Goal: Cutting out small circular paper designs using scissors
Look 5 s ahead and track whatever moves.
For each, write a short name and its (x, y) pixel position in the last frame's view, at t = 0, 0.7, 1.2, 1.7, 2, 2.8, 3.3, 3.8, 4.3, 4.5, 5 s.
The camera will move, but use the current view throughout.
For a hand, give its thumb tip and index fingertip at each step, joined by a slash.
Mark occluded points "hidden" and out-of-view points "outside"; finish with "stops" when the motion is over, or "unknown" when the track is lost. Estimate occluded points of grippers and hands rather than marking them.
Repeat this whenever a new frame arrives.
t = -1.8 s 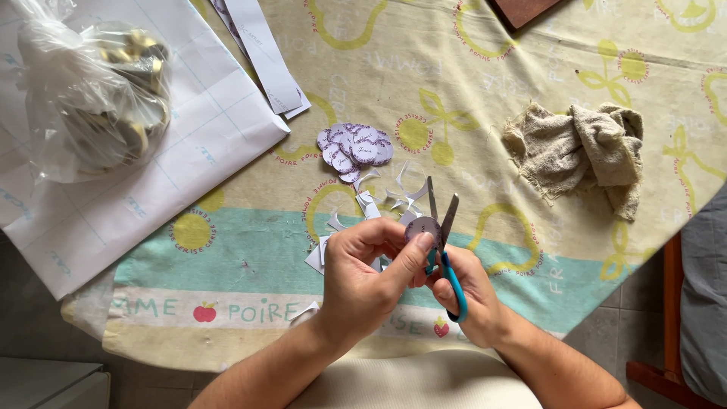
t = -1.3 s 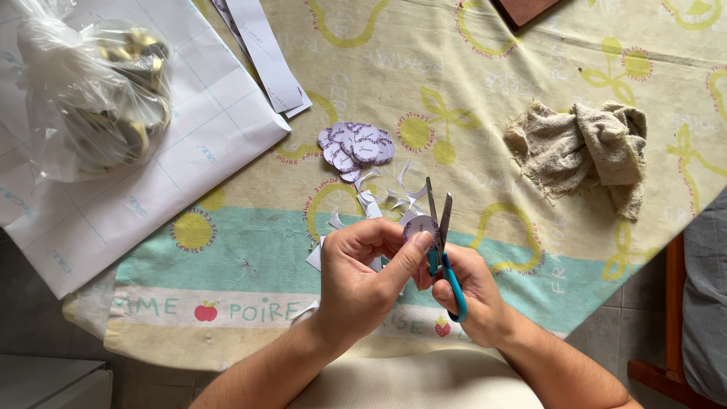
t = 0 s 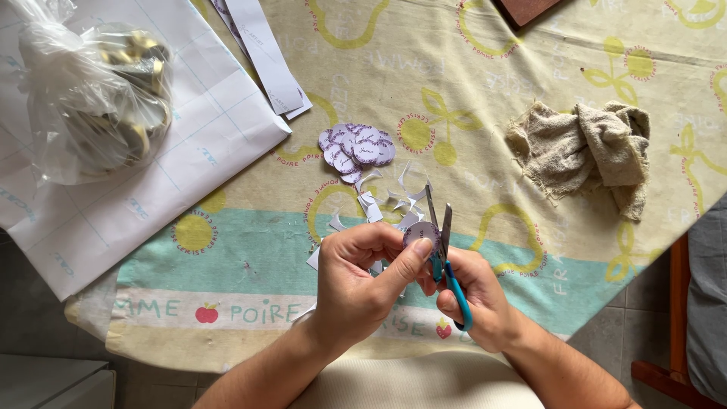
teal-handled scissors: (442, 260) (443, 261) (444, 266) (494, 262) (510, 239) (490, 233) (485, 236) (452, 229) (494, 209) (441, 260) (437, 255)
round purple-printed paper label: (420, 237) (419, 240) (419, 243) (382, 220) (346, 161) hidden hidden hidden hidden hidden hidden
paper piece with purple circular design: hidden hidden hidden hidden (342, 262) (348, 263) (346, 265) (418, 245) (429, 230) (415, 222) (414, 232)
left hand: (431, 245)/(422, 271) (428, 248)/(421, 268) (426, 252)/(419, 270) (388, 232)/(375, 232) (355, 167)/(332, 147) (336, 285)/(338, 249) (336, 281)/(334, 247) (426, 287)/(411, 240) (423, 234)/(421, 238) (406, 226)/(409, 233) (409, 240)/(408, 259)
right hand: (447, 297)/(433, 291) (446, 302)/(442, 300) (447, 304)/(443, 302) (483, 309)/(474, 313) (492, 279)/(482, 292) (468, 264)/(465, 283) (461, 263)/(462, 281) (437, 256)/(440, 252) (477, 254)/(450, 257) (444, 306)/(420, 296) (440, 298)/(423, 294)

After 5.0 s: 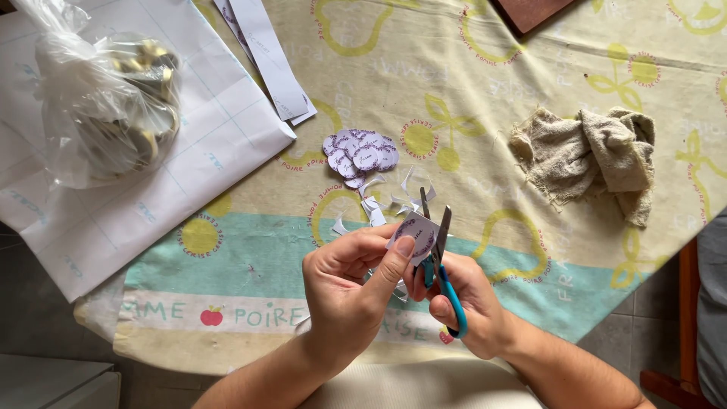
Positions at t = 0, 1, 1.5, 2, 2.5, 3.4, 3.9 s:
teal-handled scissors: (437, 260) (438, 265) (440, 270) (437, 272) (437, 275) (440, 279) (427, 272)
paper piece with purple circular design: (415, 237) (410, 239) (412, 254) (407, 255) (403, 258) (402, 267) (398, 255)
left hand: (409, 246)/(408, 264) (406, 252)/(407, 253) (423, 263)/(425, 278) (418, 264)/(420, 283) (412, 267)/(414, 282) (419, 273)/(418, 287) (402, 252)/(405, 272)
right hand: (440, 303)/(424, 299) (436, 308)/(433, 311) (438, 314)/(406, 265) (437, 317)/(431, 303) (436, 321)/(440, 311) (446, 328)/(435, 305) (432, 316)/(422, 313)

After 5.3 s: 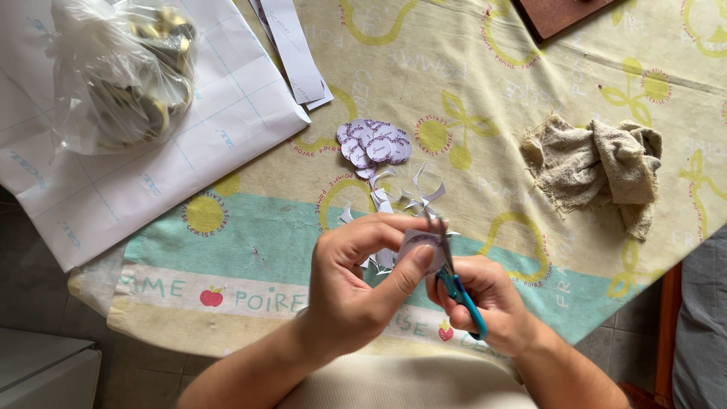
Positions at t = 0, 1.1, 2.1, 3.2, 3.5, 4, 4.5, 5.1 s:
left hand: (427, 249)/(427, 262) (428, 249)/(427, 270) (424, 246)/(423, 267) (432, 253)/(423, 269) (428, 253)/(419, 269) (427, 250)/(412, 269) (433, 259)/(423, 278) (433, 260)/(415, 278)
right hand: (456, 318)/(457, 311) (454, 312)/(445, 303) (455, 315)/(442, 308) (455, 315)/(448, 305) (453, 317)/(450, 310) (450, 316)/(451, 309) (458, 321)/(446, 306) (456, 325)/(454, 314)

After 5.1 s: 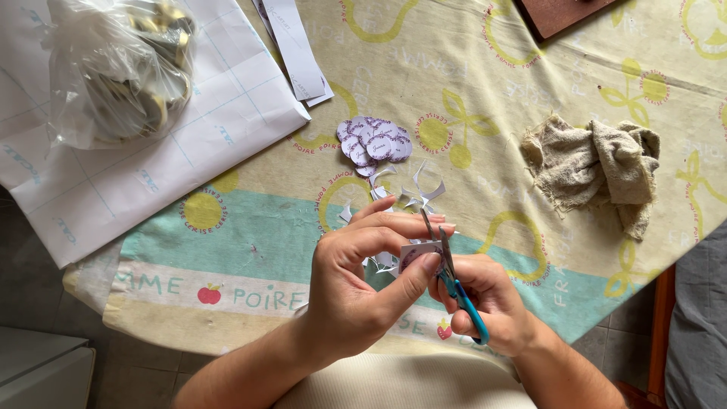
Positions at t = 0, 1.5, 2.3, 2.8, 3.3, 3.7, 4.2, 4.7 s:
left hand: (437, 258)/(419, 276) (431, 248)/(423, 270) (435, 249)/(429, 263) (443, 254)/(431, 269) (440, 257)/(432, 276) (444, 259)/(434, 277) (444, 266)/(441, 272) (430, 251)/(424, 265)
right hand: (459, 323)/(455, 312) (453, 316)/(445, 304) (448, 316)/(434, 312) (457, 316)/(429, 287) (460, 320)/(450, 305) (459, 323)/(451, 307) (464, 327)/(456, 307) (450, 320)/(439, 313)

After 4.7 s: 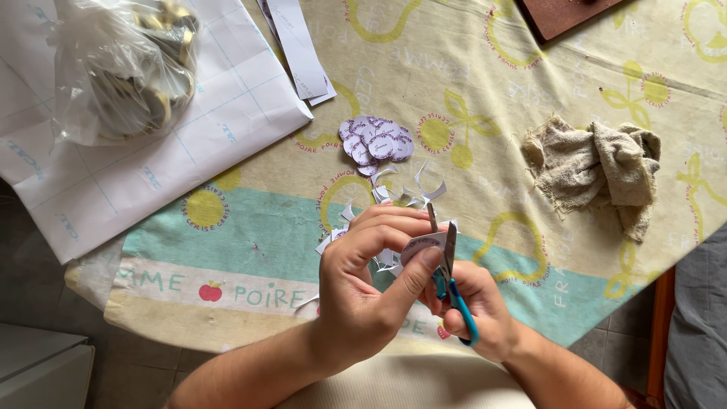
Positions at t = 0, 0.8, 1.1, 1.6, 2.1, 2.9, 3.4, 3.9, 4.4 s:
left hand: (433, 251)/(427, 264) (439, 256)/(431, 272) (442, 261)/(430, 285) (449, 264)/(441, 269) (438, 249)/(433, 266) (436, 255)/(431, 269) (442, 262)/(434, 274) (444, 266)/(440, 278) (440, 253)/(433, 268)
right hand: (453, 319)/(441, 313) (457, 321)/(450, 311) (462, 323)/(423, 292) (471, 322)/(459, 310) (455, 311)/(433, 291) (457, 318)/(448, 305) (463, 324)/(434, 303) (464, 325)/(459, 308) (456, 312)/(431, 282)

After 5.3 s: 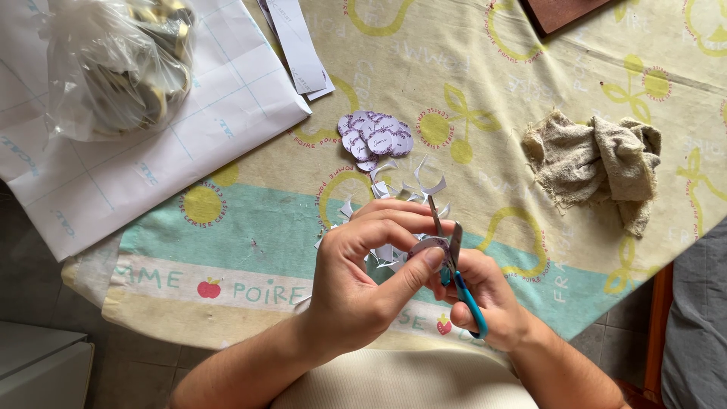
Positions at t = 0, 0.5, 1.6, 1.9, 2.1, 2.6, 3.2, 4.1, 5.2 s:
teal-handled scissors: (452, 267) (450, 270) (451, 273) (455, 279) (454, 267) (449, 264) (449, 270) (455, 277) (515, 209)
paper piece with purple circular design: (428, 250) (424, 252) (424, 258) (424, 261) (429, 248) (428, 250) (422, 251) (425, 261) (459, 227)
left hand: (438, 251)/(434, 265) (438, 254)/(429, 268) (441, 259)/(431, 272) (442, 265)/(430, 277) (440, 247)/(433, 261) (439, 247)/(433, 267) (437, 251)/(429, 262) (444, 263)/(436, 276) (429, 219)/(435, 226)
right hand: (458, 311)/(442, 297) (460, 315)/(452, 302) (461, 320)/(440, 301) (465, 324)/(449, 303) (462, 310)/(451, 301) (455, 309)/(418, 263) (456, 312)/(451, 302) (465, 320)/(460, 304) (496, 248)/(481, 249)

